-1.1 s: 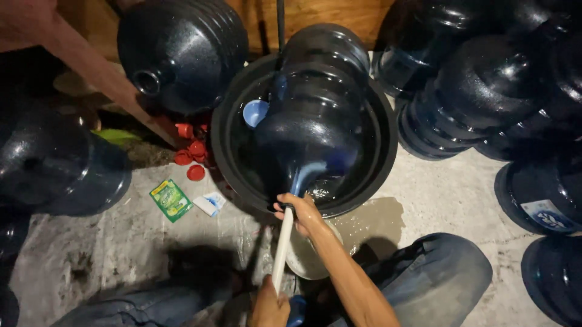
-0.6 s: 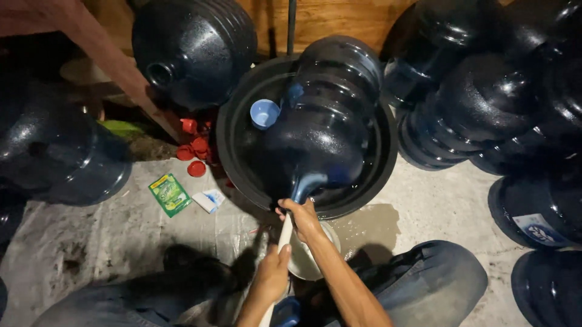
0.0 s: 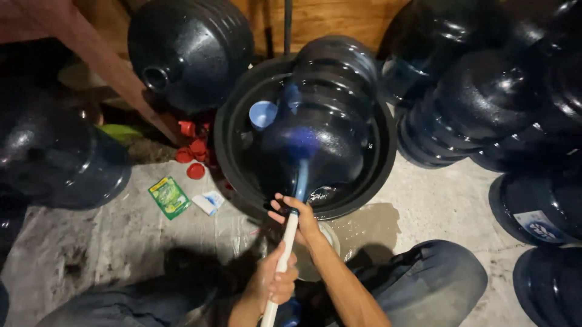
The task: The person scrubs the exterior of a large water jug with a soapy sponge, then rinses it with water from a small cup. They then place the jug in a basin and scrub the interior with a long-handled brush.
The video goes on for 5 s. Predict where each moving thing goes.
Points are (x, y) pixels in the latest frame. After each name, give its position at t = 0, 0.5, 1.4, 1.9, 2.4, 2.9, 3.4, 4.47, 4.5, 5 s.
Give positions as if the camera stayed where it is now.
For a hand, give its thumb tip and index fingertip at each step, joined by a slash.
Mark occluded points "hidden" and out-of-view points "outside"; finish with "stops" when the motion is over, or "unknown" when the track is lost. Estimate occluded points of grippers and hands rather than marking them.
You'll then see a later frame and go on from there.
right hand: (284, 199)/(281, 199) (277, 205)/(294, 200) (286, 204)/(291, 203) (278, 200)/(281, 203) (287, 203)/(286, 201) (282, 200)/(285, 203) (286, 197)/(286, 197) (290, 195)/(295, 197) (290, 196)/(292, 196) (279, 198)/(282, 202)

